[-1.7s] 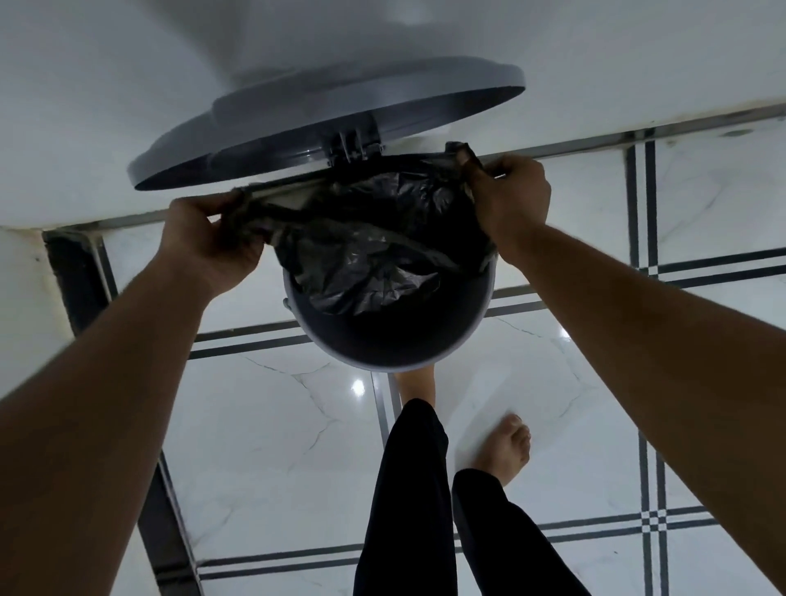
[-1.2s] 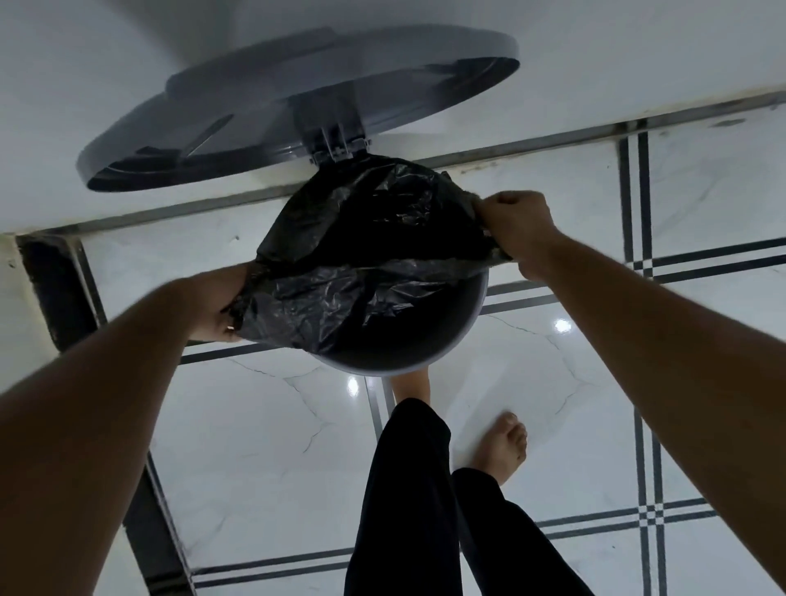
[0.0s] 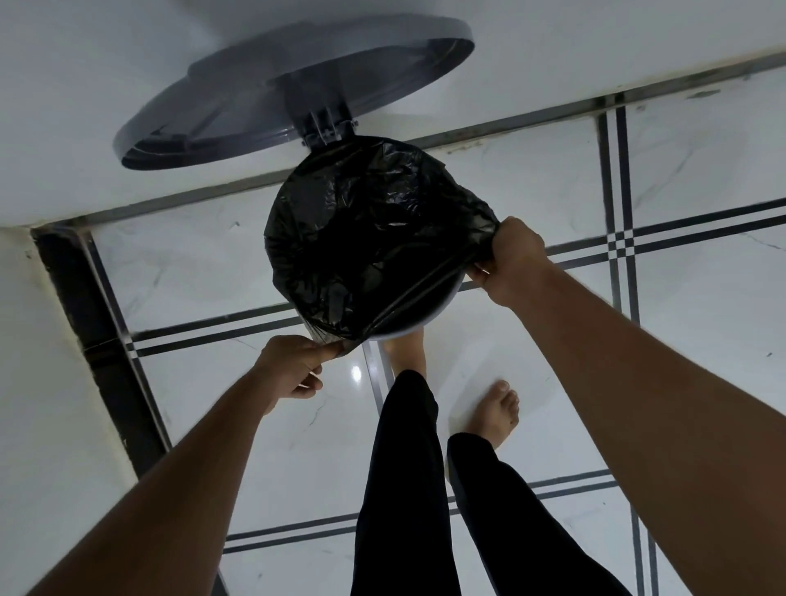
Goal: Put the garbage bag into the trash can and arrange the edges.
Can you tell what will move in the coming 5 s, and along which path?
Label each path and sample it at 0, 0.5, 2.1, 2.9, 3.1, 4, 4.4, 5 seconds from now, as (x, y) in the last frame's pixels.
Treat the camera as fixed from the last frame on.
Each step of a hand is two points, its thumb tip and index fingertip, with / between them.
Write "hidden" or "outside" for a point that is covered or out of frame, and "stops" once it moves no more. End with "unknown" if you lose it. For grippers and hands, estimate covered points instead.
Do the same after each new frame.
right hand: (499, 234)/(479, 230) (472, 276)/(471, 271) unknown

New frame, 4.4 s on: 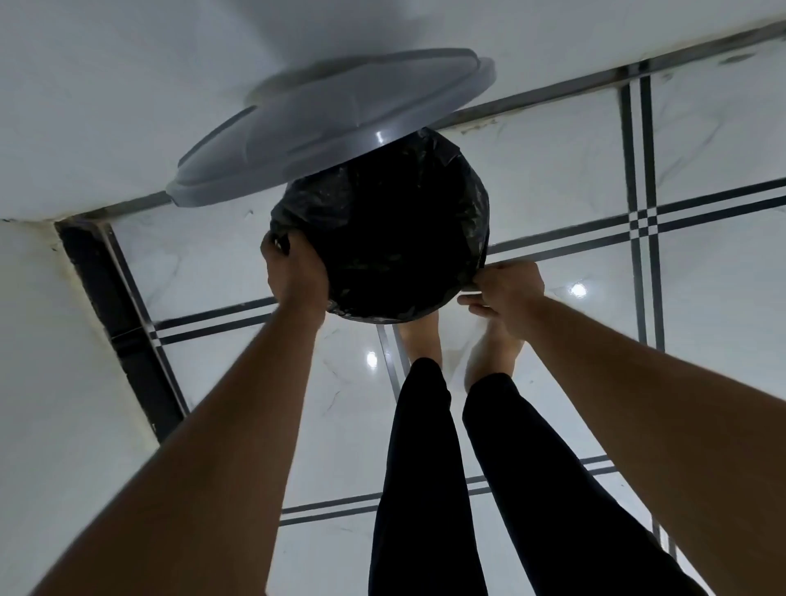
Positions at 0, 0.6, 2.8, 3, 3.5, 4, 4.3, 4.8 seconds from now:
black garbage bag: (384, 234) (385, 224) (379, 213) (379, 208) (396, 241) (382, 222) stops
left hand: (294, 228)/(285, 226) (270, 202)/(303, 201) (396, 252)/(392, 257) (406, 264)/(419, 264) (320, 185)/(294, 173) (296, 165)/(296, 175) (302, 207)/(303, 202) (275, 239)/(291, 253)
right hand: (472, 276)/(472, 281) (494, 266)/(474, 259) (466, 146)/(455, 164) (464, 143)/(462, 170) (463, 144)/(458, 180) (462, 146)/(456, 182) (474, 151)/(465, 191) (507, 164)/(485, 195)

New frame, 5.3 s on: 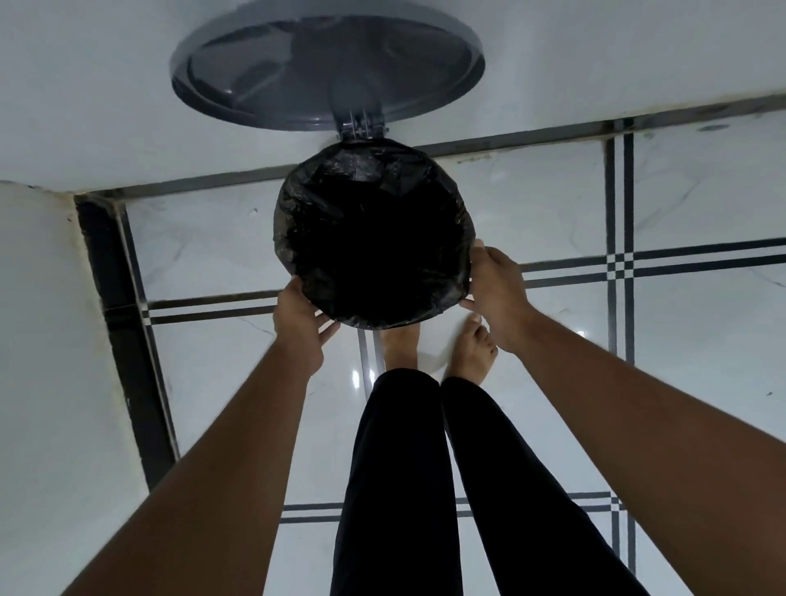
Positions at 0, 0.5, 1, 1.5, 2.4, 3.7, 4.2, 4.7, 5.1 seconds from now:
black garbage bag: (373, 234) (374, 251) (371, 249) stops
left hand: (307, 274)/(322, 275) (285, 296)/(327, 310) (298, 292)/(328, 312) (290, 282)/(324, 294) (278, 276)/(310, 285) (297, 176)/(317, 207) (276, 178)/(291, 205) (284, 176)/(298, 201) (300, 164)/(315, 196)
right hand: (475, 238)/(454, 262) (467, 290)/(471, 308) (454, 295)/(436, 288) (470, 264)/(443, 264) (470, 236)/(471, 259) (441, 149)/(440, 173) (441, 155)/(446, 174) (448, 184)/(450, 201) (436, 157)/(441, 173)

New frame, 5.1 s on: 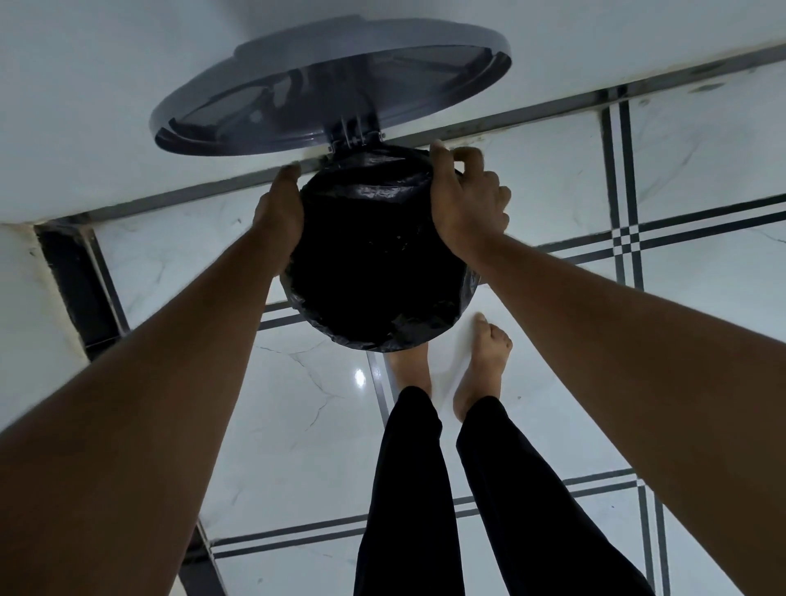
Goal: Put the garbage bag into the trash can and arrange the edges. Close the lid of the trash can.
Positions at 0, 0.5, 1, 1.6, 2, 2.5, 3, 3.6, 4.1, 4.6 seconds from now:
gray trash can lid: (332, 86) (332, 86) (332, 86) (332, 86) (332, 86) (332, 86) (332, 86) (344, 51) (345, 54) (377, 263)
left hand: (288, 167)/(305, 201) (291, 159)/(301, 177) (282, 259)/(279, 283) (304, 164)/(307, 172) (308, 162)/(319, 179) (297, 162)/(309, 174) (334, 222)/(348, 213) (275, 47)/(257, 19) (272, 57)/(267, 35) (323, 274)/(331, 282)
right hand: (442, 145)/(445, 161) (487, 160)/(477, 186) (497, 226)/(473, 249) (435, 140)/(430, 177) (430, 131)/(432, 161) (444, 129)/(448, 157) (449, 192)/(435, 213) (431, 12)/outside (438, 20)/(437, 28) (450, 250)/(451, 266)

